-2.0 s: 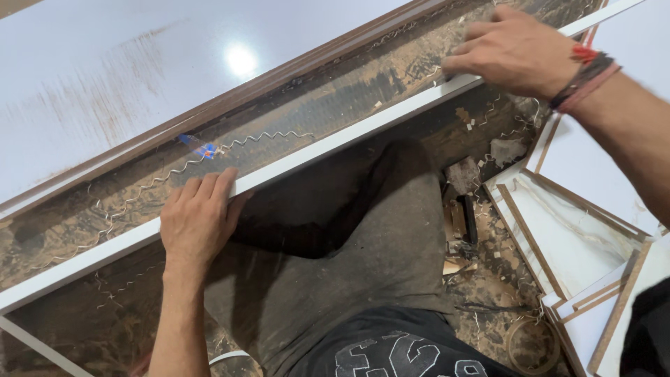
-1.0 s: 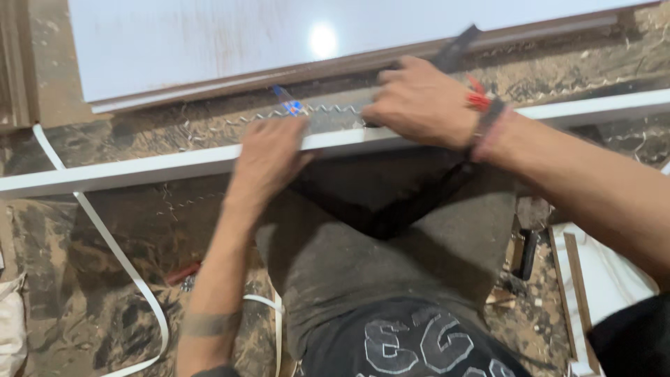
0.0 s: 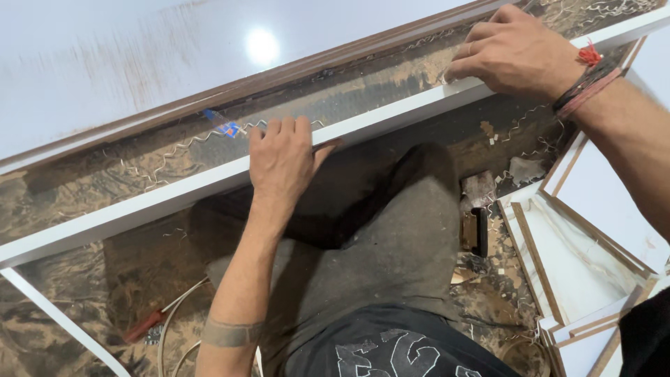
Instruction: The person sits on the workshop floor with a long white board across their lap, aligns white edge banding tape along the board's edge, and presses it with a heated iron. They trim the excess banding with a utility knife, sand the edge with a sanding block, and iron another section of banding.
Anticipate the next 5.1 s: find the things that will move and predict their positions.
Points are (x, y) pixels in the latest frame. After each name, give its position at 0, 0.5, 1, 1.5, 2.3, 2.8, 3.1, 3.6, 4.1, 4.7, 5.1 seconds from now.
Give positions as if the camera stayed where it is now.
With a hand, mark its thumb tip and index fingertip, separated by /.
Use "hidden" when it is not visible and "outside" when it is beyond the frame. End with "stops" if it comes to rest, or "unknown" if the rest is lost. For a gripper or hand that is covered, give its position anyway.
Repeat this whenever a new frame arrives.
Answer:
long white board: (361, 126) (352, 126) (326, 138) (328, 135) (402, 109) (387, 108) (373, 118) (367, 117) (378, 117) (367, 122) (322, 145)
slotted metal blade: hidden hidden (402, 38) (443, 23) (455, 11) (432, 5) (361, 28) (411, 18) (370, 36) (328, 51) (268, 75)
left hand: (337, 144)/(303, 138) (317, 150)/(284, 133) (292, 160)/(255, 141) (193, 191)/(144, 185) (319, 145)/(282, 136) (177, 194)/(119, 190) (169, 200)/(113, 204) (171, 200)/(114, 199) (167, 202)/(111, 199) (169, 203)/(115, 196) (159, 202)/(68, 202)
right hand: (474, 67)/(454, 72) (435, 72)/(417, 82) (346, 106)/(336, 112) (388, 71)/(367, 82) (392, 80)/(381, 89) (382, 73)/(369, 85) (316, 101)/(310, 111) (352, 85)/(340, 91) (324, 99)/(311, 109) (290, 115)/(281, 126) (236, 140)/(230, 145)

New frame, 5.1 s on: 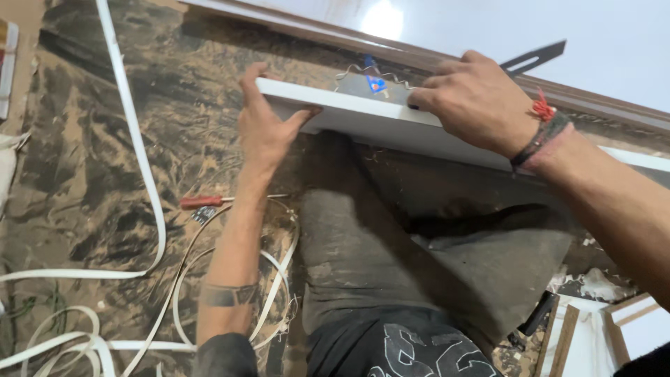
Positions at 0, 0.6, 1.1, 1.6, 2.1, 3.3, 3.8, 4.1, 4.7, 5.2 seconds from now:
long white board: (502, 152) (470, 143) (454, 138) (460, 138) (503, 148) (453, 153) (491, 156) (441, 143) (442, 149) (417, 136)
slotted metal blade: (520, 64) (384, 35) (355, 17) (401, 31) hidden (459, 284) stops
blue-gray sanding block: hidden hidden hidden hidden hidden (536, 280) (641, 235) (548, 145) (444, 142) (499, 155)
left hand: (317, 108)/(259, 59) (326, 107)/(265, 58) (328, 111)/(248, 56) (305, 107)/(270, 64) (342, 120)/(329, 95) (226, 94)/(223, 73) (423, 155)/(431, 113) (516, 169)/(548, 118) (421, 140)/(436, 122) (484, 165)/(492, 127)
right hand: (434, 99)/(420, 100) (310, 73)/(307, 74) (294, 64)/(284, 71) (320, 57)/(316, 62) (526, 222)/(517, 207) (531, 269)/(530, 257) (593, 248)/(609, 234) (511, 162)/(525, 130) (499, 164)/(529, 157) (537, 176)/(559, 171)

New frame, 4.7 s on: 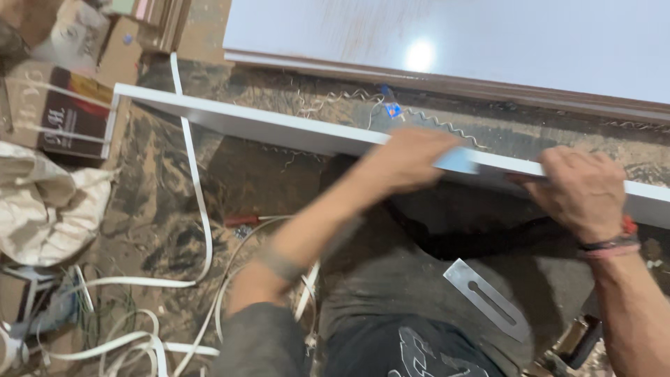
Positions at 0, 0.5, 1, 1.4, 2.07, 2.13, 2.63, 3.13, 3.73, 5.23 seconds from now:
long white board: (461, 168) (447, 158) (445, 157) (450, 159) (457, 159) (458, 159) (471, 158) (446, 142) (462, 140) (501, 148)
blue-gray sanding block: (445, 159) (501, 166) (280, 126) (181, 118) (185, 115) (207, 116) (351, 128) (389, 107) (360, 68) (422, 93)
left hand: (432, 159)/(446, 142) (495, 179)/(501, 143) (292, 137)/(294, 128) (215, 125)/(222, 116) (196, 112)/(186, 130) (231, 121)/(232, 119) (360, 140)/(364, 122) (405, 129)/(399, 94) (359, 91)/(352, 61) (452, 122)/(446, 84)
right hand: (521, 179)/(550, 170) (581, 192)/(606, 185) (576, 190)/(596, 189) (574, 186)/(591, 184) (575, 180)/(591, 176) (579, 179)/(594, 175) (613, 181)/(631, 170) (581, 164)/(590, 162) (588, 154)/(584, 160) (584, 164)/(623, 166)

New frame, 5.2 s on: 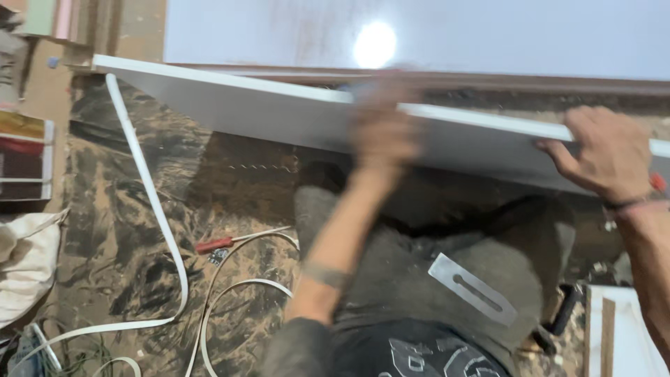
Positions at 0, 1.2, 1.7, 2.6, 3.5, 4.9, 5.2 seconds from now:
long white board: (461, 136) (467, 151) (463, 146) (471, 149) (482, 147) (457, 143) (457, 143)
blue-gray sanding block: (377, 92) (338, 104) (236, 101) (316, 109) outside (465, 120) outside
left hand: (411, 118)/(400, 81) (360, 121)/(355, 112) (252, 102)/(249, 102) (333, 107)/(339, 86) (417, 150)/(403, 133) (412, 146)/(396, 128) (415, 149)/(398, 132)
right hand: (538, 143)/(572, 141) (508, 156)/(548, 145) (511, 149)/(553, 139) (508, 170)/(536, 124) (609, 151)/(664, 127) (465, 152)/(492, 120) outside

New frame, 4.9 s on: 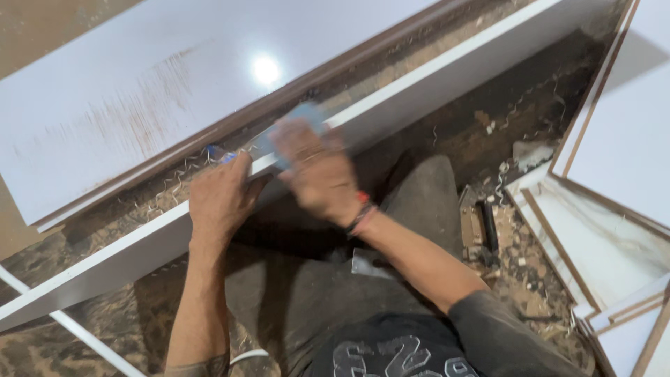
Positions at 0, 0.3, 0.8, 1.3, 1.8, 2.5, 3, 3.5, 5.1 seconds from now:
long white board: (304, 152) (304, 152) (322, 154) (324, 166) (321, 167) (332, 160) (319, 170) (309, 163) (309, 159)
blue-gray sanding block: (295, 131) (561, 3) hidden hidden hidden hidden (369, 122) (370, 108) (365, 107)
left hand: (269, 177)/(244, 172) (272, 178)/(247, 175) (270, 187)/(247, 182) (196, 222)/(185, 202) (263, 191)/(239, 181) (259, 193)/(234, 186) (249, 207)/(217, 204) (294, 175)/(266, 172) (293, 168)/(262, 169)
right hand: (315, 156)/(316, 118) (513, 38)/(524, 24) (498, 52)/(485, 49) (418, 132)/(410, 124) (361, 159)/(360, 147) (518, 86)/(519, 85) (368, 154)/(365, 124) (365, 139)/(372, 104) (378, 126)/(381, 89)

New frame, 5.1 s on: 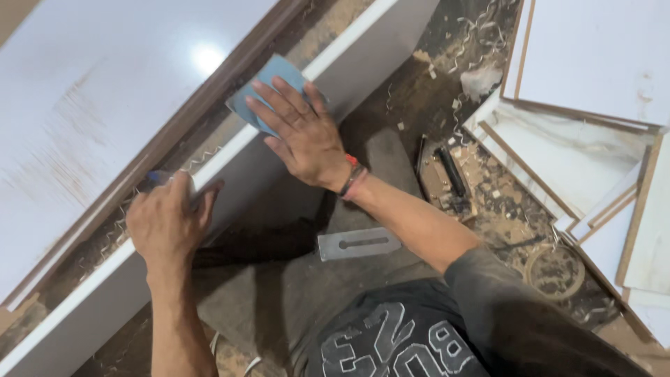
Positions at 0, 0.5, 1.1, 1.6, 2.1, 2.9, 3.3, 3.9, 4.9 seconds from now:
long white board: (236, 168) (244, 160) (243, 172) (241, 181) (238, 189) (225, 199) (234, 185) (243, 176) (262, 152)
blue-gray sanding block: (272, 97) (328, 54) outside outside outside (274, 140) outside hidden hidden
left hand: (221, 181)/(188, 194) (226, 184)/(197, 193) (233, 185)/(205, 189) (251, 176)/(223, 178) (256, 174)/(227, 178) (229, 204)/(193, 205) (220, 196)/(180, 206) (214, 199)/(174, 200) (208, 223)/(188, 223)
right hand: (293, 112)/(281, 73) (350, 79)/(345, 66) outside outside outside (268, 173)/(258, 159) outside unknown

